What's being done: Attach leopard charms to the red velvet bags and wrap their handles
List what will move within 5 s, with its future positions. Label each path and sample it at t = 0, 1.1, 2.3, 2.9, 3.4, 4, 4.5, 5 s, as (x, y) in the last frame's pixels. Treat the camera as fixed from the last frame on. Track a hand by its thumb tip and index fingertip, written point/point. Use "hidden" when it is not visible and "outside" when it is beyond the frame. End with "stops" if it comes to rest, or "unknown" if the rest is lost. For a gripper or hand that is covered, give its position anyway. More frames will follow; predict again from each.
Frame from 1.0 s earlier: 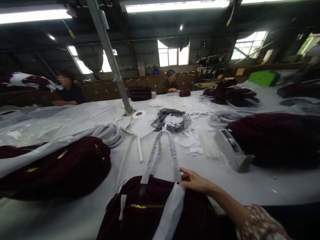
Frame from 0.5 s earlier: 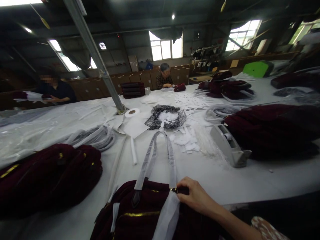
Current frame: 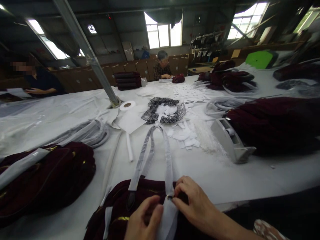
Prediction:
leopard charm with gold ring and braided strap: (170, 198) (172, 195) (172, 197) (171, 195) (171, 192) (175, 194) (173, 196) (171, 191)
white protective sleeve: (168, 220) (172, 211) (171, 214) (173, 213) (173, 216) (177, 213) (176, 216) (175, 215)
left hand: (159, 203)/(156, 201) (173, 198)/(173, 202) (172, 212)/(171, 207) (176, 210)/(172, 218) (172, 192)/(171, 203) (179, 201)/(174, 204) (179, 202)/(177, 206) (173, 195)/(175, 197)
right hand: (178, 198)/(178, 199) (166, 177)/(166, 184) (175, 200)/(178, 212) (172, 190)/(176, 197) (172, 190)/(175, 198) (174, 188)/(182, 191) (172, 185)/(180, 194) (171, 184)/(180, 194)

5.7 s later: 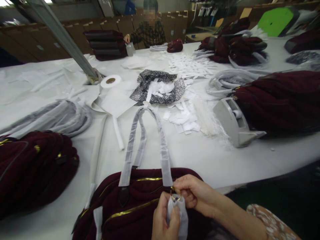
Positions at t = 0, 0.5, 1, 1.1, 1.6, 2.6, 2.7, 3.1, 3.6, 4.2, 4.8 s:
leopard charm with gold ring and braided strap: (175, 196) (173, 193) (175, 194) (174, 193) (175, 192) (174, 190) (175, 190) (173, 190) (172, 186) (170, 187) (169, 188)
white protective sleeve: (179, 217) (178, 218) (177, 218) (177, 219) (179, 214) (174, 210) (173, 210) (179, 216) (174, 219) (172, 225) (167, 214)
left hand: (178, 203)/(177, 203) (175, 196)/(177, 195) (181, 202)/(180, 199) (179, 201)/(180, 196) (180, 202)/(179, 204) (177, 202)/(177, 205) (177, 201)/(177, 206) (175, 199)/(176, 197) (173, 206)/(175, 193) (179, 215)/(177, 200) (171, 213)/(167, 193)
right hand: (176, 189)/(185, 192) (172, 182)/(183, 193) (173, 187)/(182, 191) (174, 188)/(182, 189) (175, 189)/(183, 187) (180, 200)/(174, 188) (180, 199)/(174, 189) (175, 186)/(175, 191) (184, 189)/(179, 186) (178, 202)/(178, 208) (173, 208)/(176, 210)

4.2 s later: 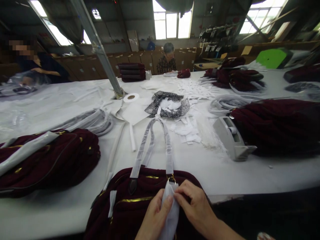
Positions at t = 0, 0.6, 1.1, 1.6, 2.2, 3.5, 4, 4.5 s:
leopard charm with gold ring and braided strap: (171, 181) (171, 180) (171, 180) hidden hidden (181, 200) (185, 193) (187, 195)
white protective sleeve: (170, 209) (167, 200) (165, 197) (164, 197) (156, 200) (193, 226) (207, 226) (221, 226)
left hand: (176, 199)/(176, 193) (170, 198)/(168, 185) (171, 192)/(169, 189) (173, 187)/(170, 192) (160, 182)/(164, 194) (175, 182)/(187, 191) (177, 176)/(183, 177) (190, 193)/(183, 177)
right hand: (177, 193)/(176, 199) (173, 196)/(174, 198) (171, 193)/(176, 199) (168, 186)/(175, 196) (174, 178)/(180, 188) (191, 212)/(185, 206) unknown

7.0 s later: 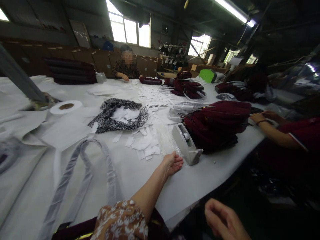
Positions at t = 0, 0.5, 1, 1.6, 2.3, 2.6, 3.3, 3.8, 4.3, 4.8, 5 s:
thin plastic loop fastener: (189, 187) (193, 219) outside (140, 227) (120, 236) (117, 235) (116, 239) (116, 238) (111, 237) (110, 231) (108, 235)
left hand: (176, 153)/(180, 157) (136, 189)/(145, 190) outside outside outside outside outside outside outside/(110, 239) (105, 232)/outside outside
right hand: (203, 212)/(208, 223) (195, 225)/(195, 234) outside outside (130, 230)/outside (126, 230)/outside (126, 235)/outside (126, 233)/outside (120, 234)/outside (119, 227)/(113, 238) (115, 235)/(108, 230)

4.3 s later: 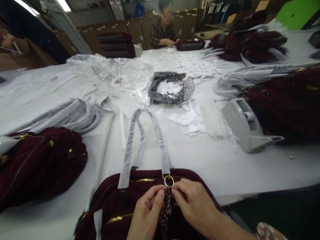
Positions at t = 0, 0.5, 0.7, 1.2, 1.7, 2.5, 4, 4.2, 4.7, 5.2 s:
leopard charm with gold ring and braided strap: (167, 201) (165, 198) (166, 193) (171, 193) (163, 207) (163, 205) (167, 216) stops
thin plastic loop fastener: (169, 189) (167, 184) (168, 187) (169, 190) (170, 192) (166, 189) (172, 182) (171, 179) (168, 181) (164, 181)
left hand: (166, 191)/(167, 189) (165, 183)/(166, 191) (164, 193)/(166, 198) (171, 188)/(170, 180) (168, 194)/(168, 189) (166, 187)/(168, 191) (169, 189)/(169, 185) (168, 192)/(165, 182) (166, 183)/(168, 184) (162, 180)/(164, 187)
right hand: (176, 189)/(172, 195) (174, 184)/(169, 189) (174, 190)/(168, 184) (179, 183)/(174, 178) (179, 194)/(178, 201) (173, 190)/(172, 197) (179, 181)/(175, 180) (181, 181)/(177, 187) (179, 181)/(176, 187) (169, 182)/(167, 189)

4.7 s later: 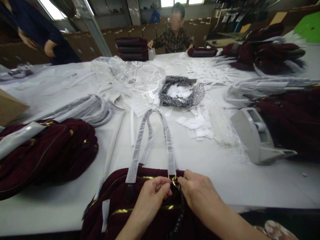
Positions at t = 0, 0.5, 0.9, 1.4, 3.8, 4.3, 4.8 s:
thin plastic loop fastener: (174, 181) (171, 180) (174, 176) (174, 178) (173, 172) (168, 168) (168, 168)
left hand: (172, 183)/(173, 184) (169, 179)/(170, 186) (172, 184)/(172, 180) (170, 182)/(174, 179) (169, 171)/(167, 171) (167, 169)/(168, 175) (167, 168)/(167, 175)
right hand: (184, 183)/(181, 189) (176, 182)/(174, 188) (180, 176)/(175, 172) (183, 179)/(182, 186) (180, 164)/(178, 164) (171, 168)/(169, 174) (171, 167)/(169, 173)

